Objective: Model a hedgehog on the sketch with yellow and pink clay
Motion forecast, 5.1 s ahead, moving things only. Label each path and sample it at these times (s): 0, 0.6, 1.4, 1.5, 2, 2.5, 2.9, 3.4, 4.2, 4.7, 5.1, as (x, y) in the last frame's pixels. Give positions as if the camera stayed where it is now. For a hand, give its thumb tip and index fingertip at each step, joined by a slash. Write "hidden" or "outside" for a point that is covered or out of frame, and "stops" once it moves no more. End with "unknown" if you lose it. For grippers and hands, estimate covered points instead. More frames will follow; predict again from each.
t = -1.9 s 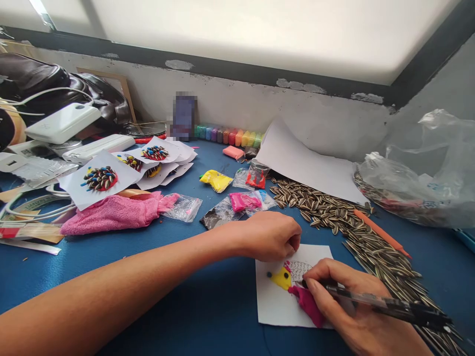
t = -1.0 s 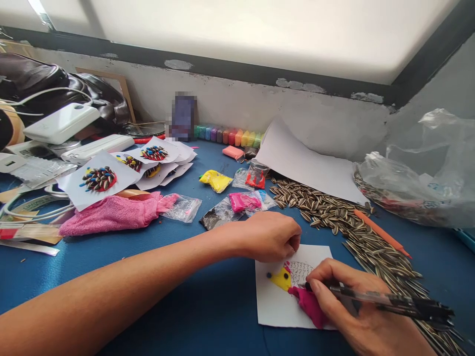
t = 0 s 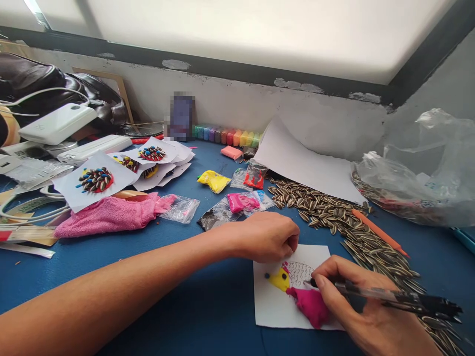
black and clear pen: (383, 296) (389, 294) (391, 292) (393, 292) (388, 291) (393, 289) (390, 288) (398, 287) (400, 287) (395, 285) (410, 283)
right hand: (316, 275)/(322, 299) (320, 275)/(326, 300) (320, 274)/(329, 301) (322, 273)/(329, 299) (320, 275)/(328, 304) (326, 272)/(332, 297) (325, 274)/(332, 299) (332, 273)/(338, 297) (334, 272)/(341, 299) (331, 272)/(339, 296) (341, 269)/(348, 295)

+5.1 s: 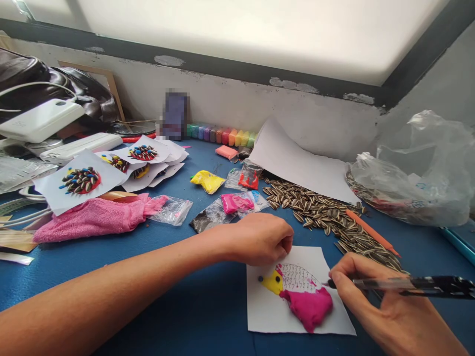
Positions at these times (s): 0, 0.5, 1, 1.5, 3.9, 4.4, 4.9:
black and clear pen: (401, 285) (390, 284) (387, 298) (383, 307) (399, 292) (381, 333) hidden
left hand: (279, 251)/(281, 256) (278, 251)/(281, 257) (279, 251)/(282, 256) (280, 251)/(283, 250) (281, 249)/(287, 245) (282, 249)/(284, 254) (286, 238)/(297, 244)
right hand: (334, 271)/(340, 296) (328, 275)/(337, 297) (322, 275)/(323, 295) (316, 277)/(306, 280) (342, 263)/(335, 248) (371, 295)/(331, 267) (343, 331)/(327, 329)

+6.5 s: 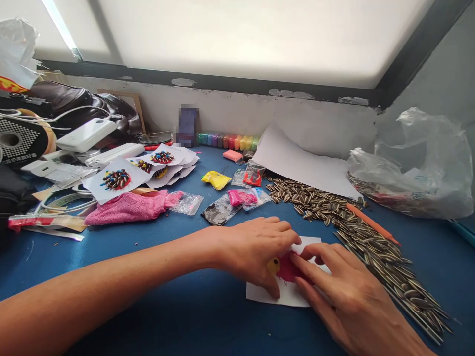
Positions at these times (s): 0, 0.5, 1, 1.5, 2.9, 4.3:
flattened piece of pink clay: (290, 267) (292, 267) (296, 263) (298, 270) (298, 268) (302, 273)
left hand: (277, 296)/(299, 254) (278, 301)/(298, 253) (282, 297)/(307, 242) (276, 295)/(300, 255) (278, 295)/(292, 262) (301, 315)/(310, 257)
right hand: (301, 275)/(288, 259) (307, 275)/(289, 258) (288, 282)/(282, 262) (315, 271)/(317, 271) (311, 277)/(298, 250) (331, 276)/(310, 259)

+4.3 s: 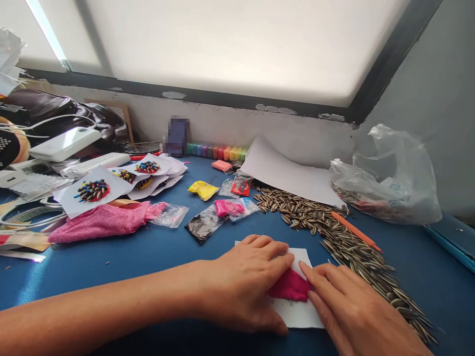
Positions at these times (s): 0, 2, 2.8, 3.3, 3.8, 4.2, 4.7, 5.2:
flattened piece of pink clay: (289, 286) hidden (290, 289) (286, 283) (285, 284) (282, 281) (282, 277) (282, 277)
left hand: (287, 335)/(295, 268) outside/(317, 285) (299, 351)/(305, 262) (296, 341)/(293, 250) (293, 340)/(294, 250) (287, 335)/(296, 253) (256, 245)/(255, 244) (254, 238)/(255, 242)

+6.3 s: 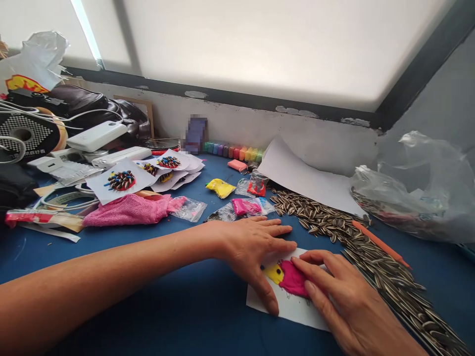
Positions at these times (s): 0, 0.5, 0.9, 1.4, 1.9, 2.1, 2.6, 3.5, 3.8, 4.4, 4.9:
left hand: (275, 311)/(300, 247) (277, 313)/(300, 246) (277, 313)/(300, 245) (283, 312)/(301, 245) (284, 313)/(304, 247) (286, 313)/(303, 246) (290, 310)/(302, 239) (292, 313)/(302, 241) (293, 312)/(300, 238) (294, 310)/(299, 236) (295, 308)/(298, 234)
right hand: (308, 281)/(290, 263) (309, 277)/(292, 259) (307, 278)/(292, 261) (318, 273)/(303, 259) (322, 285)/(298, 263) (315, 284)/(292, 259) (306, 288)/(287, 264) (303, 285)/(283, 265) (303, 279)/(284, 259) (299, 281)/(280, 261) (307, 292)/(282, 270)

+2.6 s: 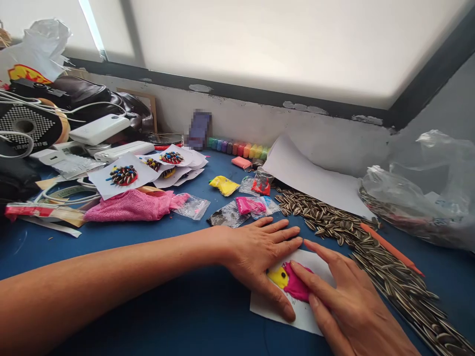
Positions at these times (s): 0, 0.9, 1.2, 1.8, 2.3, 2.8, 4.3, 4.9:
right hand: (313, 294)/(293, 267) (311, 290)/(289, 268) (310, 284)/(290, 262) (307, 286)/(286, 263) (314, 297)/(288, 273) (313, 293)/(291, 267) (319, 314)/(295, 281) (314, 320)/(292, 281)

